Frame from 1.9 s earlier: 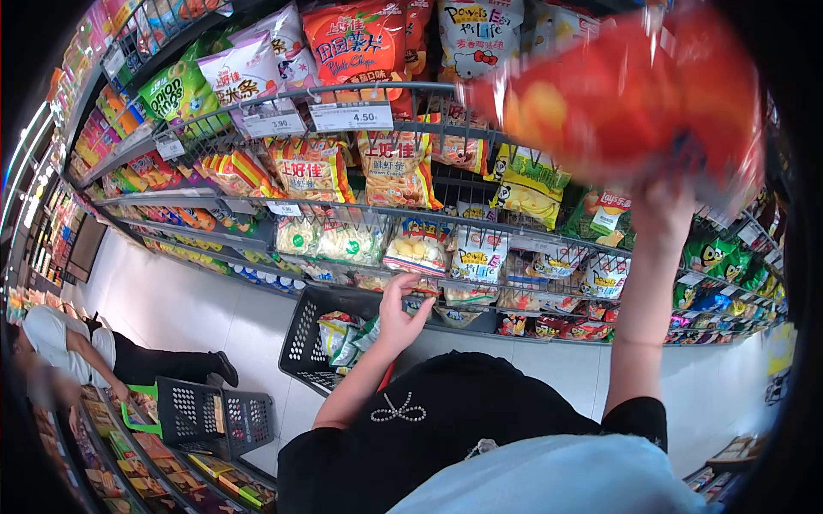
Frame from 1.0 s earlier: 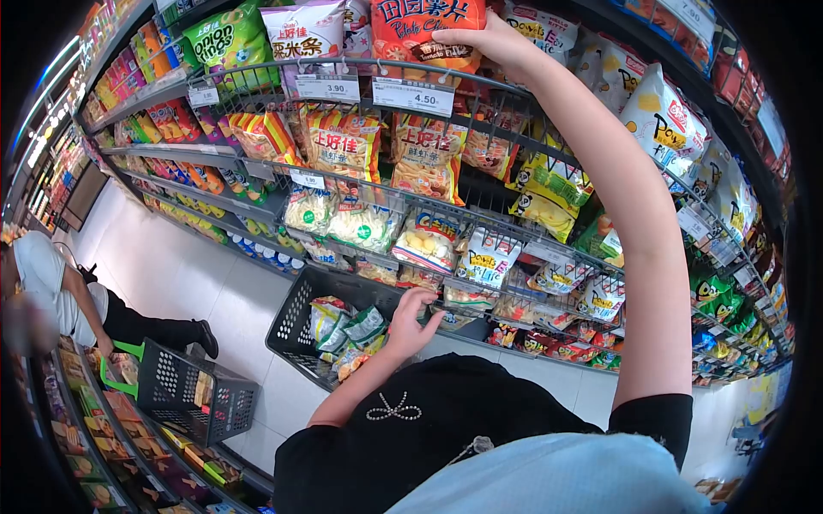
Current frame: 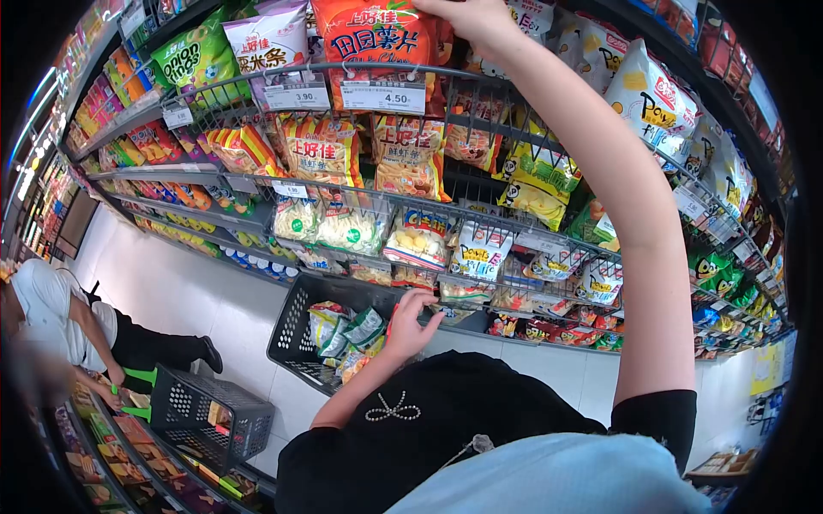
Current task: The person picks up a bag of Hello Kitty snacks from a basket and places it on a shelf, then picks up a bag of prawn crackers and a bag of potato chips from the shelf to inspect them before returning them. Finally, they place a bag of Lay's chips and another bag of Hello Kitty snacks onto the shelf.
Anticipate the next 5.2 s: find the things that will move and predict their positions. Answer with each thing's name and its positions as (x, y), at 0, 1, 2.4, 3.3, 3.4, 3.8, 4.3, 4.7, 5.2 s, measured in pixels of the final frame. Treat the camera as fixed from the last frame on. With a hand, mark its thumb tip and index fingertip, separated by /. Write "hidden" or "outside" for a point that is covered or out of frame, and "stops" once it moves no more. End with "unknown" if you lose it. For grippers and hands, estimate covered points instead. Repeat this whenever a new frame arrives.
green Lay's chip bag: (364, 326) (364, 326) (364, 326) (362, 323) (359, 319) (322, 300) (393, 296) (456, 298) (481, 303)
black shopping basket with red handle: (328, 334) (328, 334) (312, 317) (314, 315) (314, 316) (310, 325) (340, 322) stops
left hand: (441, 314)/(434, 300) (416, 341)/(411, 334) (348, 331)/(341, 334) (349, 338)/(350, 337) (348, 335)/(349, 334) (324, 313)/(320, 314) (409, 342)/(407, 339) (474, 356)/(469, 347) (470, 308)/(456, 275)
right hand: outside (408, 341)/(389, 319) (389, 343)/(389, 344) (393, 346)/(391, 346) (393, 348)/(391, 346) (387, 343)/(387, 345) (424, 291)/(404, 287) (472, 308)/(461, 294) (506, 320)/(490, 301)

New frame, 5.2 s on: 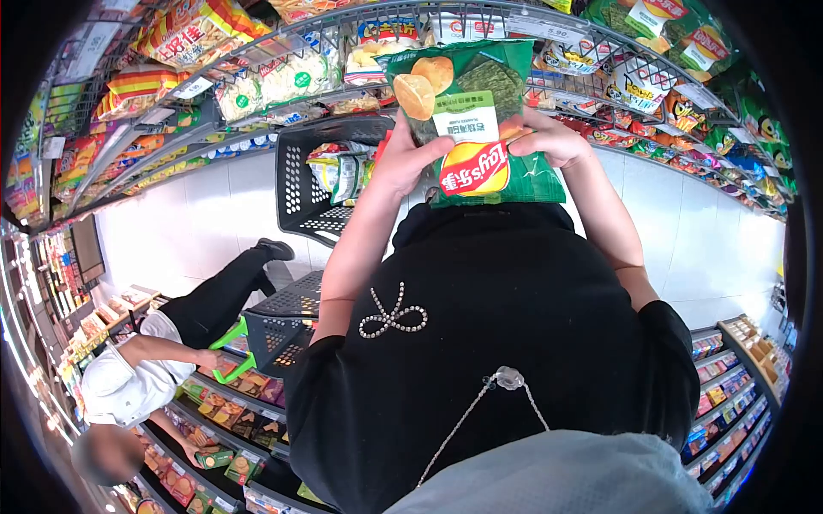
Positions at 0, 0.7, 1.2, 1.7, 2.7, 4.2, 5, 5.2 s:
green Lay's chip bag: (473, 122) (470, 89) (507, 112) (493, 99) (520, 115) (683, 170) (734, 82) (728, 78)
left hand: (452, 140)/(425, 92) (438, 120)/(442, 86) (414, 115)/(436, 90) (381, 100)/(418, 85) (483, 165)/(442, 57) (521, 125)/(503, 57) (505, 130)/(485, 74) (502, 133)/(483, 79)
right hand: (511, 150)/(484, 119) (531, 90)/(514, 77) (571, 52)/(554, 58) (550, 45)/(529, 50) (555, 121)/(551, 94) (678, 192)/(677, 107) unknown

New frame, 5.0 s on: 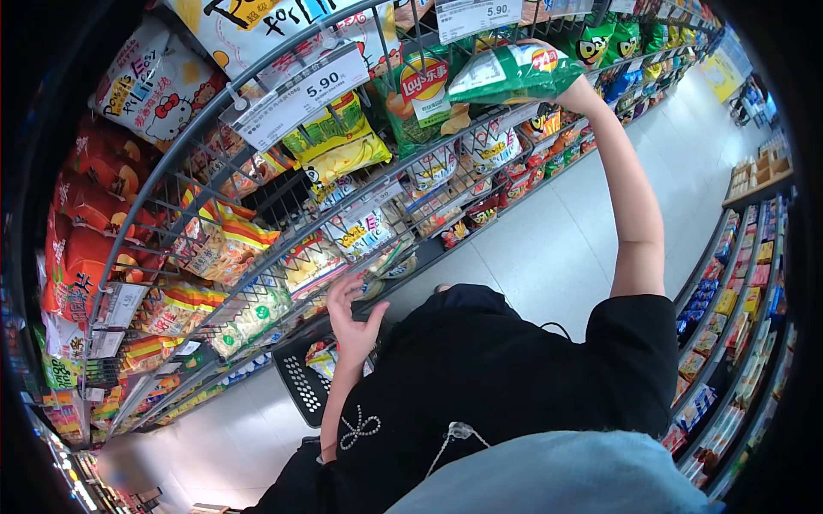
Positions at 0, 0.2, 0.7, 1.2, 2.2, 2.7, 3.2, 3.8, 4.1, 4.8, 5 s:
white panda spicy chicken snack bag: hidden hidden hidden hidden (330, 417) (368, 377) (375, 374) (370, 374) (327, 385) (301, 355) (323, 331)
black shopping basket with red handle: (311, 375) (311, 375) (311, 375) (311, 375) (315, 414) (309, 410) (308, 397) (299, 394) (293, 392) (313, 385) (313, 385)
left hand: (387, 303)/(348, 278) (388, 304)/(351, 281) (384, 307)/(349, 284) (380, 311)/(351, 297) (345, 395)/(337, 396) (371, 377)/(371, 381) (381, 380)/(384, 378) (373, 379)/(376, 377) (327, 397)/(328, 393) (333, 423)/(309, 402) (350, 387)/(330, 368)
right hand: (530, 94)/(524, 52) (532, 94)/(528, 65) (536, 77)/(551, 50) (469, 163)/(481, 137) (339, 383)/(348, 374) (343, 379)/(346, 375) (346, 375)/(344, 374) (342, 375)/(340, 374) (340, 377)/(341, 375) (327, 339)/(304, 322) (345, 297)/(329, 299)

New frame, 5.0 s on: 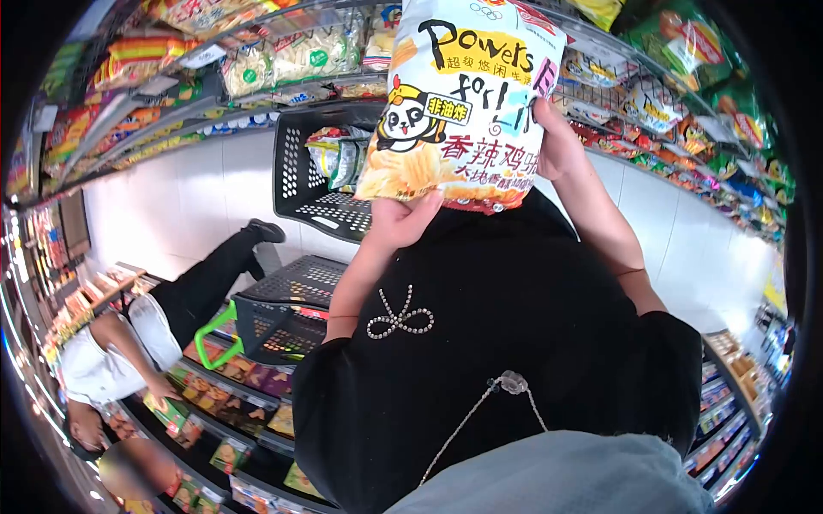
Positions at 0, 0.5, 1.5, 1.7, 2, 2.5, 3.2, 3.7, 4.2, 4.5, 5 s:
white panda spicy chicken snack bag: (460, 109) (519, 98) (512, 131) (512, 143) (524, 155) (539, 176) (570, 146) (550, 91) (536, 64) (550, 68) (575, 79)
left hand: (437, 198)/(429, 159) (446, 150)/(445, 119) (480, 177)/(475, 137) (470, 175)/(465, 139) (476, 175)/(474, 137) (488, 165)/(483, 122) (514, 164)/(494, 113) (493, 157)/(484, 134) (484, 159)/(475, 138) (474, 156)/(464, 137) (467, 154)/(457, 137)
right hand: (541, 98)/(489, 81) (570, 93)/(549, 73) (557, 195)/(565, 92) (561, 201)/(565, 119) (572, 196)/(588, 132) (577, 207)/(596, 146) (586, 168)/(604, 144) (560, 105)/(576, 83) (548, 84)/(552, 69) (557, 90)/(566, 73) (581, 98)/(592, 81)

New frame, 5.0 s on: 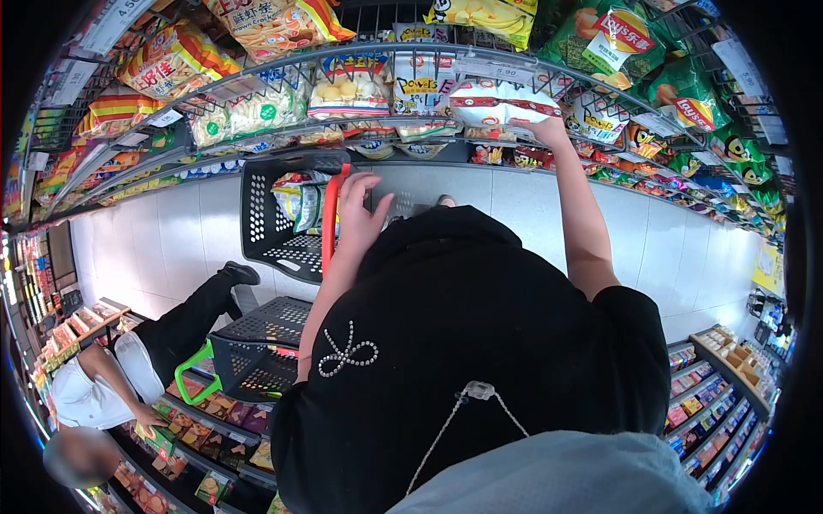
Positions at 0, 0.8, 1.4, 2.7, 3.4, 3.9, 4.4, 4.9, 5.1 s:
black shopping basket with red handle: (296, 216) (296, 216) (296, 216) (284, 216) (283, 223) (290, 231) (333, 234) stops
left hand: (389, 196)/(377, 181) (396, 198)/(383, 182) (390, 198)/(378, 184) (344, 219)/(327, 219) stops
right hand: (508, 123)/(521, 104) (516, 96)/(520, 90) (507, 99)/(528, 95) (512, 143)/(512, 111) (479, 60)/(500, 53) (516, 113)/(525, 43) unknown

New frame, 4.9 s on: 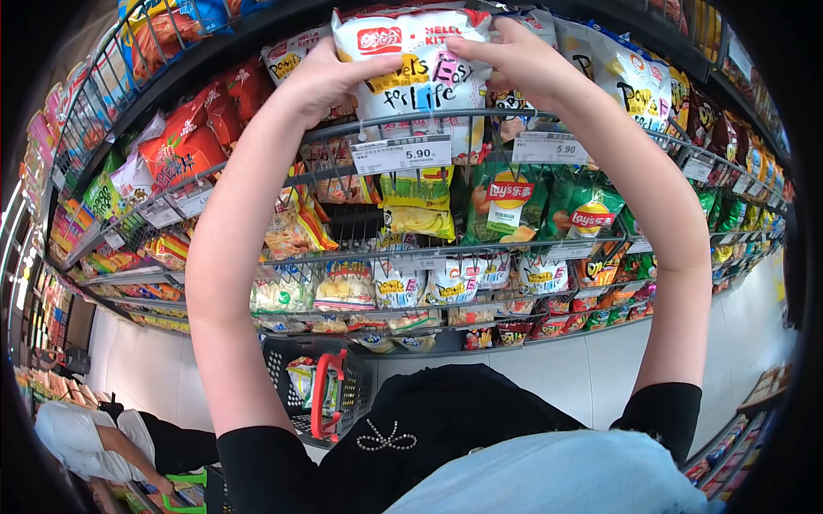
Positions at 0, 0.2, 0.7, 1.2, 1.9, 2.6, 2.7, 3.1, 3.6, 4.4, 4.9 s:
white Hello Kitty snack bag: (414, 75) (381, 80) (302, 85) (297, 88) (307, 100) (311, 98) (317, 99) (330, 105) stops
white panda snack bag with blue lettering: (517, 98) (517, 98) (517, 98) (517, 98) (517, 98) (517, 98) (517, 98) (510, 72) (510, 74) (513, 76) (524, 73)
left hand: (398, 64)/(383, 44) (356, 46)/(334, 40) (267, 54)/(264, 53) (267, 65)/(230, 59) (332, 72)/(310, 59) (343, 36)/(330, 21) (352, 36)/(338, 24) (391, 32)/outside (420, 43)/(387, 1) (418, 39)/(385, 9) (415, 41)/(388, 2)
right hand: (448, 45)/(470, 36) (417, 39)/(432, 38) (340, 53)/(354, 66) (428, 35)/(431, 33) (577, 49)/(585, 39) (530, 26)/(530, 8) (531, 26)/(531, 8) (526, 67)/(516, 21) (524, 65)/(520, 28) (514, 33)/(524, 12) (502, 10)/(509, 3)

